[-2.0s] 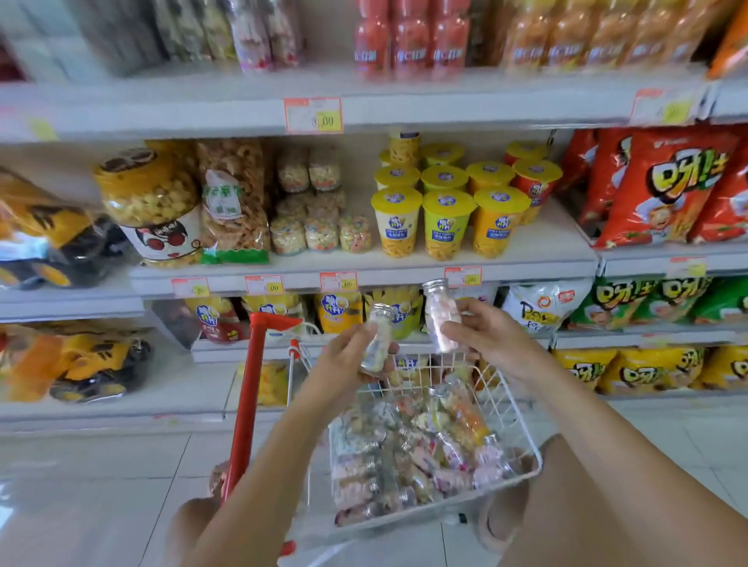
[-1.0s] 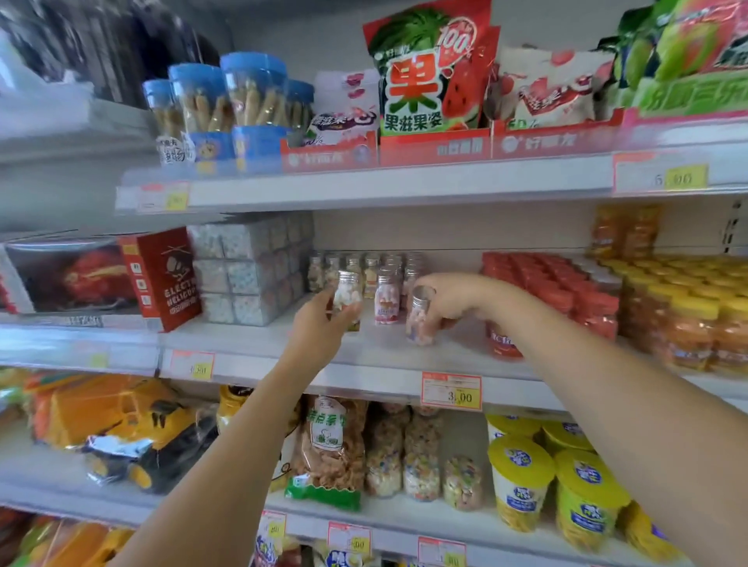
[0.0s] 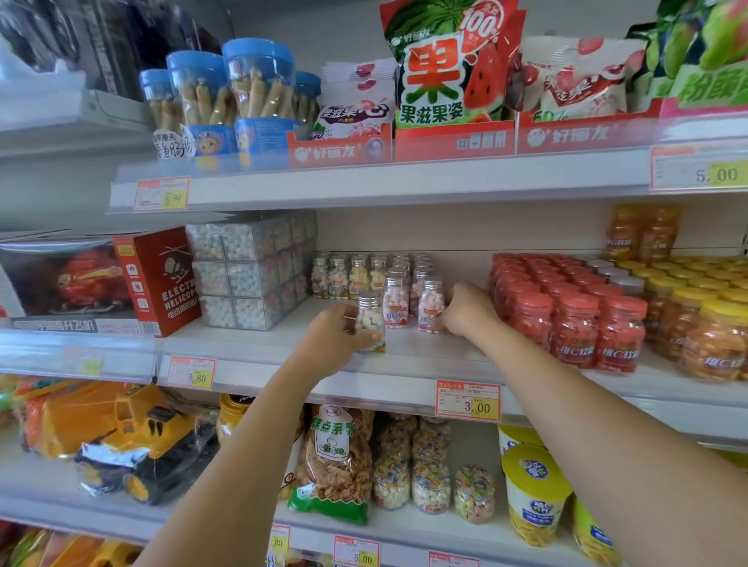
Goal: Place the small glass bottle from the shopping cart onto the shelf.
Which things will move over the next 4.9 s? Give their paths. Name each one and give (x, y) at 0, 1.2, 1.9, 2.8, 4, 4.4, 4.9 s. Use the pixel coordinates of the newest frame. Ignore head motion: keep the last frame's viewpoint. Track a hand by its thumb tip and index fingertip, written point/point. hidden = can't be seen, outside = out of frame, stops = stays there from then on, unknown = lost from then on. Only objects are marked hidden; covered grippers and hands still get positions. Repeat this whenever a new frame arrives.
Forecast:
small glass bottle of pastel candies: (369, 321) (319, 281) (318, 277) (316, 274) hidden hidden hidden
left hand: (384, 329)/(369, 318) (318, 293)/(303, 295) (336, 291)/(323, 301) (332, 294)/(316, 303) outside outside outside
right hand: (441, 321)/(446, 313) (433, 319)/(442, 303) (429, 319)/(442, 302) (425, 319)/(445, 301) outside outside outside

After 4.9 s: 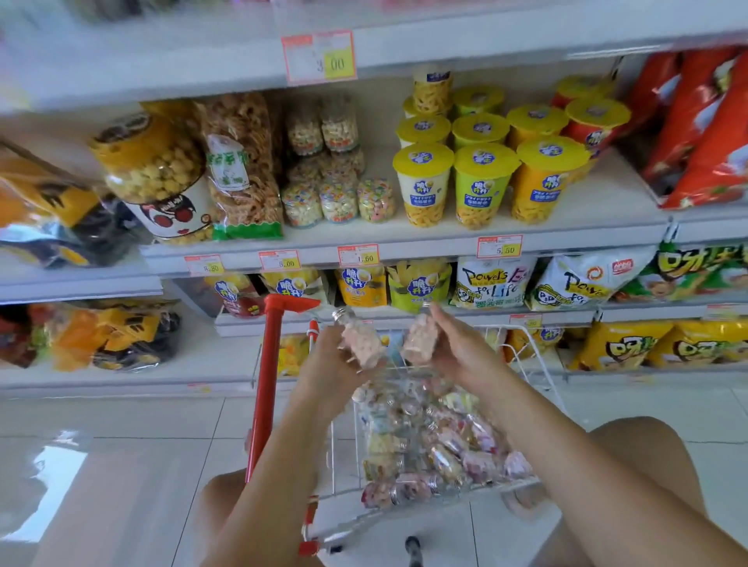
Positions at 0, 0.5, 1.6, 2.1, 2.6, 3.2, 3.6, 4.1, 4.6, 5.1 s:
small glass bottle of pink candies: (360, 337) (290, 226) outside outside outside stops
small glass bottle of pink candies: (422, 334) (417, 181) outside outside outside stops
small glass bottle of pink candies: hidden hidden hidden hidden hidden hidden hidden (431, 449) (375, 246) outside
small glass bottle of pink candies: hidden hidden hidden hidden hidden hidden hidden (474, 392) (464, 224) outside
left hand: (361, 334)/(366, 331) (277, 184)/(320, 201) outside (241, 10)/outside outside (383, 401)/(384, 390) (410, 473)/(422, 459) (433, 430)/(413, 440) (393, 270)/(388, 268) outside
right hand: (426, 304)/(412, 323) (403, 139)/(390, 148) outside (267, 10)/outside outside (444, 390)/(450, 369) (483, 463)/(486, 457) (461, 373)/(462, 382) (439, 229)/(462, 217) outside

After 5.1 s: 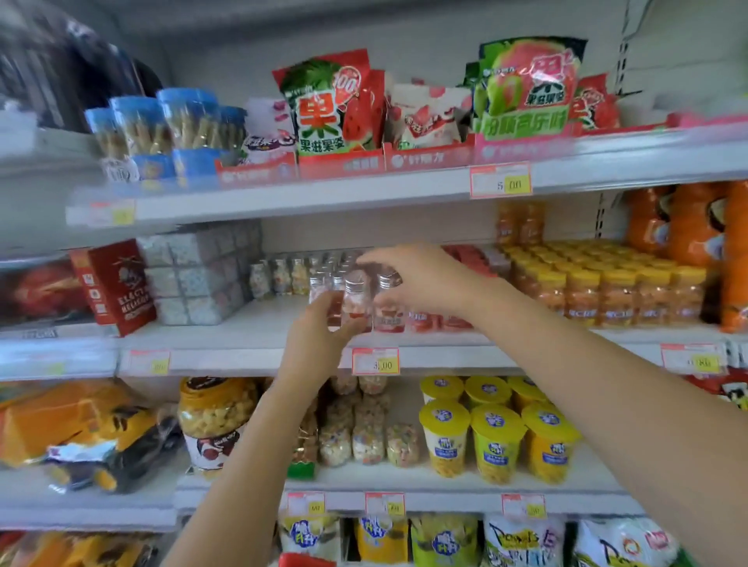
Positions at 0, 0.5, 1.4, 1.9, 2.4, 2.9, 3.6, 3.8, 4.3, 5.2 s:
small glass bottle of pink candies: (356, 300) (367, 304) (368, 287) (374, 268) stops
small glass bottle of pink candies: (389, 303) (391, 298) (396, 293) (397, 271) (390, 268) stops
left hand: (368, 317)/(351, 301) (363, 312)/(358, 302) (312, 247)/(307, 249) (330, 263)/(314, 263) (333, 268)/(312, 266) (333, 270)/(309, 266) (341, 345)/(329, 387) (374, 455)/(348, 504) outside outside
right hand: (372, 303)/(358, 264) (380, 295)/(365, 276) (368, 283)/(363, 265) (379, 267)/(378, 254) (381, 272)/(390, 260) (388, 266)/(393, 264) (358, 294)/(384, 303) (387, 416)/(414, 424) outside outside

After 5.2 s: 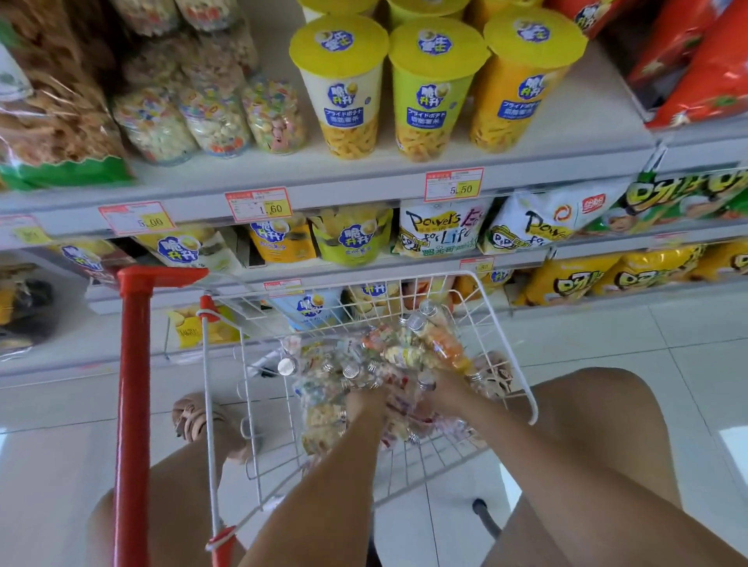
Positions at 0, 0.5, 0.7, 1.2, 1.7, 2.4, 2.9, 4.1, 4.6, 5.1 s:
small glass bottle of pink candies: hidden (376, 351) (365, 324) hidden hidden outside outside hidden hidden hidden
small glass bottle of pink candies: (425, 395) (456, 345) (445, 307) hidden outside outside outside hidden hidden hidden
left hand: (386, 394)/(377, 408) (404, 349)/(387, 362) (340, 271)/(356, 300) unknown
right hand: (422, 401)/(423, 376) (439, 362)/(456, 337) (423, 328)/(434, 290) unknown

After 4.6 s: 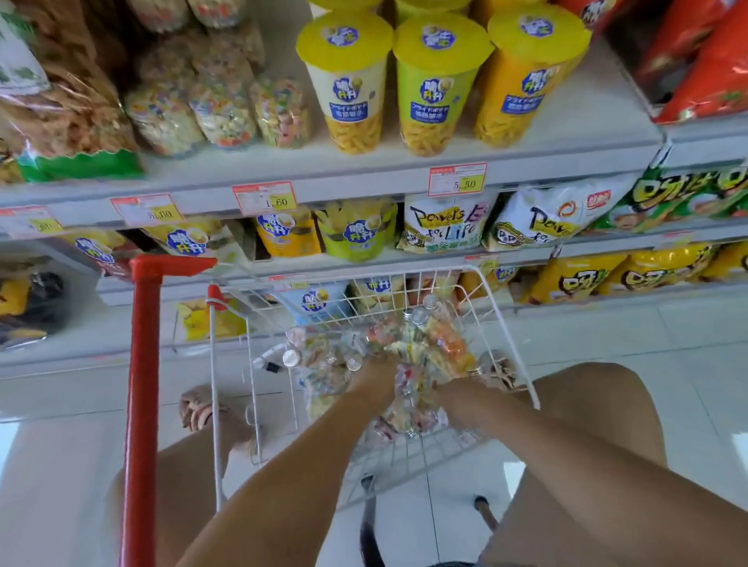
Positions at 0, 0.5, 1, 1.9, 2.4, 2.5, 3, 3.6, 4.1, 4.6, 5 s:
small glass bottle of pink candies: hidden (388, 379) (342, 273) hidden outside outside outside outside hidden hidden hidden
small glass bottle of pink candies: hidden (446, 380) (455, 277) hidden outside outside outside outside stops
left hand: (375, 382)/(391, 356) (387, 385)/(377, 373) (345, 272)/(326, 255) unknown
right hand: (461, 420)/(447, 410) (440, 367)/(435, 368) (445, 272)/(449, 242) unknown

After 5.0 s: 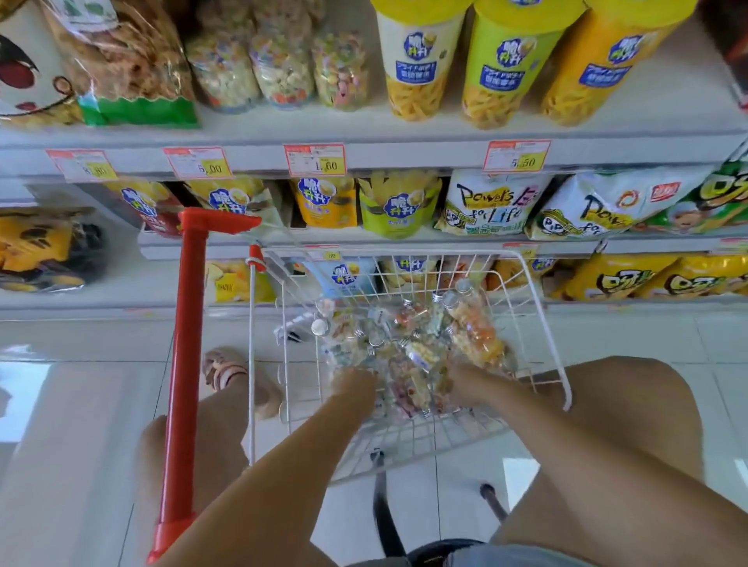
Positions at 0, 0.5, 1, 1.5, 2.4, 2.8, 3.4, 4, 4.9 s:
small glass bottle of pink candies: hidden hidden (371, 382) (277, 183) hidden hidden outside outside hidden
small glass bottle of pink candies: hidden hidden (447, 341) (390, 205) hidden hidden outside outside hidden
left hand: (362, 396)/(365, 385) (353, 426)/(352, 423) (364, 364)/(355, 383) (228, 81)/(265, 122) unknown
right hand: (444, 397)/(449, 397) (448, 407)/(440, 398) (441, 330)/(462, 333) (369, 158)/(376, 146) unknown

